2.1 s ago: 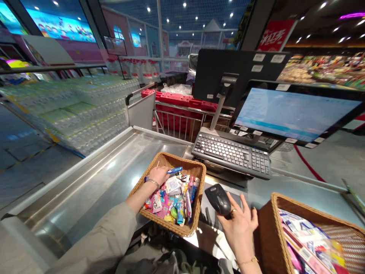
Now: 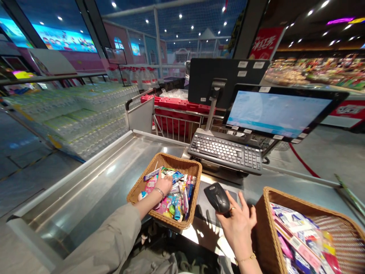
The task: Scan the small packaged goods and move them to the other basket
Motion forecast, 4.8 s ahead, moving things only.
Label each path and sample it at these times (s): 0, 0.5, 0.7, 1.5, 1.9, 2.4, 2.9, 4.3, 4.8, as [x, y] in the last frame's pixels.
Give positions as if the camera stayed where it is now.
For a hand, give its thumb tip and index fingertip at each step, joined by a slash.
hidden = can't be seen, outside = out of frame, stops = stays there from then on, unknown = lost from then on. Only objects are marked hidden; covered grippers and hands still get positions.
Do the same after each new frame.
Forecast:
black handheld barcode scanner: [217, 198] [220, 199] [222, 199] [232, 205] [233, 206] [234, 207] [240, 209] [315, 255] outside
small blue snack packet: [177, 177] [185, 175] [191, 175] [213, 177] [215, 178] [218, 178] [222, 179] [276, 202] [308, 220]
left hand: [172, 184]/[174, 180] [179, 181]/[181, 176] [185, 181]/[188, 175] [206, 183]/[208, 177] [208, 184]/[211, 177] [210, 184]/[212, 178] [213, 184]/[217, 179] [262, 201]/[271, 198] [289, 217]/[299, 214]
right hand: [219, 208]/[219, 206] [222, 211]/[223, 209] [226, 212]/[225, 209] [237, 218]/[235, 211] [239, 220]/[237, 214] [240, 222]/[238, 215] [246, 223]/[244, 218] [313, 265]/[317, 262] outside

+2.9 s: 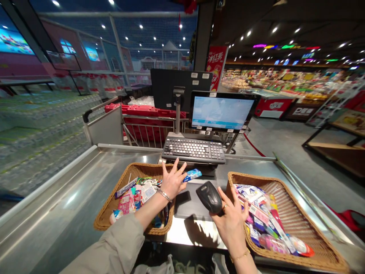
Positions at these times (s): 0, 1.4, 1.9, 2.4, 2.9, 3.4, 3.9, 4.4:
black handheld barcode scanner: [209, 197] [260, 214] [296, 232] [313, 240] [259, 203] [219, 193] [193, 194] [187, 194]
small blue snack packet: [193, 175] [233, 182] [254, 190] hidden hidden hidden hidden hidden
left hand: [186, 182]/[189, 176] [224, 185]/[230, 181] [243, 192]/[248, 187] [258, 194]/[265, 181] [215, 182]/[221, 173] [175, 185]/[180, 175] [142, 197]/[145, 186] [138, 200]/[138, 185]
right hand: [214, 208]/[213, 204] [259, 222]/[262, 218] [288, 238]/[295, 240] [304, 245]/[309, 248] [255, 213]/[260, 208] [219, 203]/[221, 196] [194, 203]/[196, 200] [188, 203]/[191, 201]

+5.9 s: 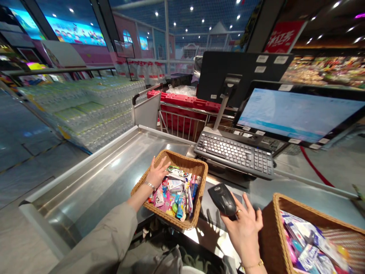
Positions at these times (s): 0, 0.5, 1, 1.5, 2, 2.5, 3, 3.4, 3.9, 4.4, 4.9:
black handheld barcode scanner: [222, 199] [223, 201] [229, 204] [229, 203] [225, 201] [221, 202] [224, 203] [224, 203] [224, 203] stops
slim white and blue candy pack: hidden hidden hidden hidden hidden [179, 181] [181, 181] [182, 182] [184, 180] [186, 177] [198, 174]
left hand: [166, 173]/[169, 174] [185, 178]/[188, 176] [188, 181]/[188, 182] [193, 187]/[193, 182] [170, 186]/[177, 189] [177, 186]/[175, 177] [175, 186]/[174, 183] [177, 187]/[174, 183] [175, 183]/[176, 183] [176, 179]/[179, 177] [187, 178]/[191, 172]

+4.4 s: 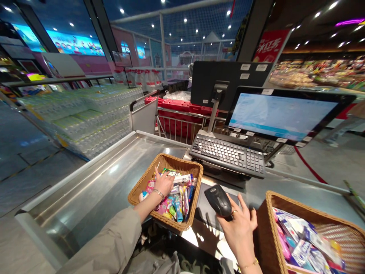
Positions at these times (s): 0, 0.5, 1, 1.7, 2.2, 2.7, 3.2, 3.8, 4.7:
black handheld barcode scanner: [218, 201] [216, 199] [220, 202] [221, 203] [227, 204] [250, 213] [281, 233] [333, 272] outside
slim white and blue candy pack: [182, 179] [193, 175] [203, 175] [204, 176] [208, 175] [226, 178] [248, 186] [267, 200] [290, 237]
left hand: [172, 182]/[175, 179] [182, 180]/[186, 174] [191, 181]/[195, 174] [192, 181]/[196, 173] [197, 179]/[201, 173] [214, 180]/[219, 174] [235, 185]/[242, 180] [256, 197]/[265, 192] [274, 212]/[281, 190]
right hand: [220, 211]/[220, 205] [220, 210]/[219, 207] [224, 213]/[222, 209] [224, 215]/[223, 209] [230, 217]/[229, 208] [252, 226]/[252, 217] [281, 244]/[283, 238] outside outside

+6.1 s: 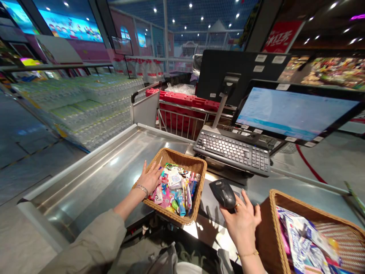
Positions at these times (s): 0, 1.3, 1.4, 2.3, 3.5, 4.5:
black handheld barcode scanner: [223, 194] [222, 195] [222, 195] [227, 196] [234, 197] [241, 202]
flat pink snack packet: [157, 192] [158, 185] [161, 183] [175, 179] [200, 173] [219, 177]
left hand: [161, 178]/[165, 171] [164, 174]/[163, 175] [166, 171]/[165, 172] [174, 184]/[175, 171] [194, 176]/[200, 163] [212, 179]/[221, 166]
right hand: [223, 203]/[225, 203] [222, 203]/[224, 203] [222, 204]/[224, 203] [226, 206]/[229, 204] [237, 211]/[235, 202] [246, 217]/[244, 207]

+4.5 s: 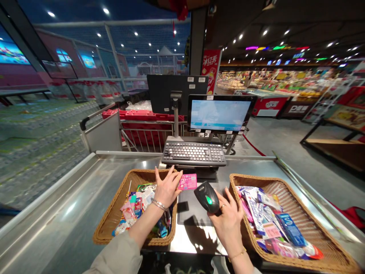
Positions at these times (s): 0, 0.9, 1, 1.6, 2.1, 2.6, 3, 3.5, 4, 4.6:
black handheld barcode scanner: [207, 197] [250, 205] [259, 208] [305, 228] [301, 223] [231, 198] [201, 196] [185, 198] [180, 199] [177, 199]
flat pink snack packet: [188, 182] [215, 181] [220, 182] [244, 190] [261, 211] stops
left hand: [181, 186]/[185, 172] [210, 185]/[216, 172] [216, 186]/[222, 172] [243, 190]/[252, 177] [248, 190]/[250, 176] [203, 192]/[202, 175] [170, 197]/[168, 182] [151, 204]/[151, 190] [144, 206]/[146, 191] [133, 219]/[137, 204]
right hand: [213, 209]/[210, 201] [247, 215]/[252, 208] [255, 217]/[261, 211] [298, 235]/[303, 236] [294, 230]/[299, 229] [231, 208]/[235, 200] [205, 206]/[204, 200] [188, 206]/[188, 202] [182, 208]/[184, 207] [179, 207]/[180, 206]

